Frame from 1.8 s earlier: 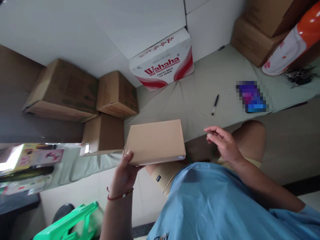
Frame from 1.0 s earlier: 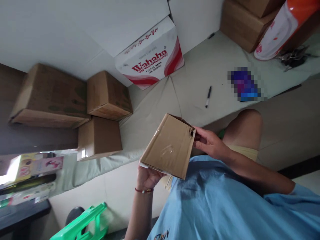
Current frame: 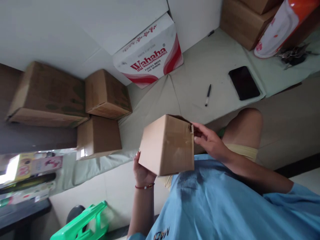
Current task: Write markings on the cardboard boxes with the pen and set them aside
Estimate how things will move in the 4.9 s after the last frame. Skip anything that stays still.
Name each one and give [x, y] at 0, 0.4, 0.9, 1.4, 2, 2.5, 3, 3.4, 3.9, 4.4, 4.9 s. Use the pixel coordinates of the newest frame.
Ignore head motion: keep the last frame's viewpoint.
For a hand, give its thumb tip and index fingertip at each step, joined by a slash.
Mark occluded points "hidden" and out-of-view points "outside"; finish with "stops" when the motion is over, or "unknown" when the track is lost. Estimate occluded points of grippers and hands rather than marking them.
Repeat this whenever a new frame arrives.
small taped cardboard box: [167, 145] [176, 132] [183, 136] [188, 126] [190, 142] [185, 134] [184, 134] [192, 138] [175, 128] [177, 131] [186, 132]
left hand: [139, 152]/[146, 146] [148, 142]/[158, 141] [194, 181]/[164, 144] [161, 152]/[151, 132] [173, 167]/[159, 138] [162, 146]/[149, 129] [164, 150]/[147, 127] [184, 174]/[165, 134] [134, 143]/[149, 130] [156, 154]/[142, 140] [174, 162]/[171, 158]
right hand: [192, 137]/[186, 124] [200, 124]/[196, 118] [213, 119]/[201, 124] [228, 117]/[216, 117] [233, 116]/[215, 120] [220, 127]/[215, 120] [222, 124]/[211, 117] [217, 123]/[214, 115] [208, 145]/[202, 134] [224, 141]/[215, 114] [212, 123]/[208, 123]

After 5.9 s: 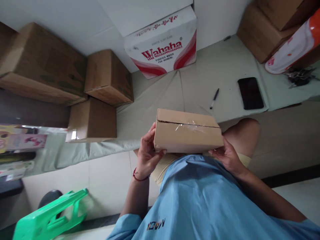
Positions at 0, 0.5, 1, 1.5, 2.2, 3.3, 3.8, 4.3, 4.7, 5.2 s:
small taped cardboard box: [187, 131] [181, 129] [190, 128] [175, 123] [172, 136] [203, 132] [198, 130] [214, 117] [199, 108] [194, 120]
left hand: [166, 153]/[155, 132] [162, 154]/[146, 133] [174, 154]/[175, 149] [150, 140]/[148, 134] unknown
right hand: [208, 151]/[209, 137] [219, 144]/[211, 132] [218, 132]/[216, 123] [202, 154]/[201, 143] [212, 144]/[202, 130] [227, 137]/[228, 130] [220, 141]/[224, 128] [213, 140]/[205, 138] [220, 128]/[213, 144] [225, 134]/[208, 148]

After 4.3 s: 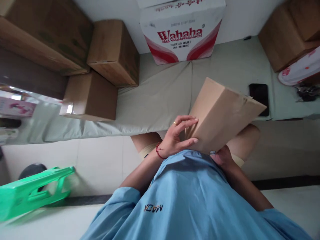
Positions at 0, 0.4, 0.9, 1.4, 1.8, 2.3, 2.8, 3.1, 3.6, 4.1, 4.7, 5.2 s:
small taped cardboard box: [222, 117] [210, 105] [208, 115] [181, 101] [202, 117] [201, 95] [209, 90] [211, 88] [208, 88] stops
black and white pen: [228, 96] [228, 96] [228, 96] [228, 96] [254, 81] [302, 54] [234, 50] [219, 39] [215, 42] [212, 43] stops
left hand: [198, 143]/[198, 121] [193, 135]/[201, 124] [177, 139]/[182, 101] [168, 104]/[156, 101] [193, 122]/[186, 103] [188, 90]/[168, 94] [203, 99]/[190, 88] [198, 97]/[187, 78] [196, 95]/[186, 72] stops
right hand: [215, 139]/[207, 136] [226, 129]/[214, 143] [235, 134]/[212, 145] [212, 120]/[208, 122] [226, 100]/[221, 100] [268, 55]/[286, 55] [201, 57]/[211, 59] [194, 55]/[200, 63] [187, 48]/[198, 62] [188, 52]/[198, 65] [191, 58]/[198, 65] [190, 57]/[200, 65]

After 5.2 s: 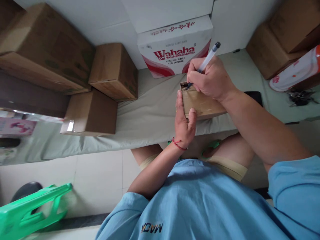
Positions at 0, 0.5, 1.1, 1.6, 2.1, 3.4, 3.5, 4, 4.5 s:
small taped cardboard box: [202, 103] [202, 103] [207, 102] [190, 115] [179, 114] [188, 112] [188, 112] [180, 115] [178, 116]
black and white pen: [203, 65] [211, 60] [270, 58] [232, 120] [231, 109] [234, 107] stops
black smartphone: [255, 97] [255, 97] [255, 97] [255, 97] [255, 97] [264, 111] [244, 111] [213, 114] [206, 116]
left hand: [193, 110]/[181, 89] [193, 110]/[181, 89] [193, 117]/[180, 99] [175, 128]/[172, 110] [172, 109]/[166, 102] [180, 107]/[174, 102] stops
right hand: [183, 75]/[194, 83] [196, 68]/[197, 78] [246, 45]/[236, 49] [217, 113]/[214, 111] [225, 113]/[221, 107] [254, 130]/[248, 108] [237, 139]/[239, 104] [203, 135]/[226, 100] [197, 136]/[221, 103]

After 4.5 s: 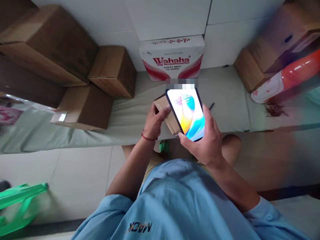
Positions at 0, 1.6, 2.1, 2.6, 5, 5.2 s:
small taped cardboard box: [168, 115] [178, 114] [172, 125] [106, 114] [102, 107] [102, 107]
flat cardboard box with a round hole: [280, 39] [280, 39] [280, 39] [280, 39] hidden [184, 119]
black smartphone: [186, 112] [230, 117] stops
left hand: [170, 106]/[166, 102] [166, 134]/[160, 104] [160, 131]/[163, 123] [111, 120]/[86, 108] [150, 110]/[147, 105] [150, 110]/[147, 105]
right hand: [182, 132]/[203, 105] [194, 134]/[196, 117] [190, 121]/[178, 124] [198, 131]/[196, 132] unknown

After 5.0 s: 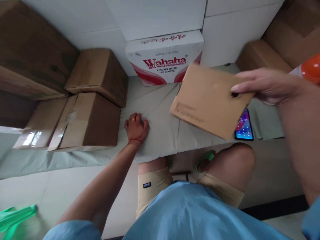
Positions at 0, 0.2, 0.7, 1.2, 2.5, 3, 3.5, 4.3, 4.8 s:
flat cardboard box with a round hole: hidden [185, 130] [180, 130] [178, 132] [170, 129] [186, 123] [184, 131] [168, 139] [167, 137]
black and white pen: [213, 116] [213, 116] [213, 116] [213, 116] [213, 116] [213, 116] [213, 116] [213, 116] [222, 111]

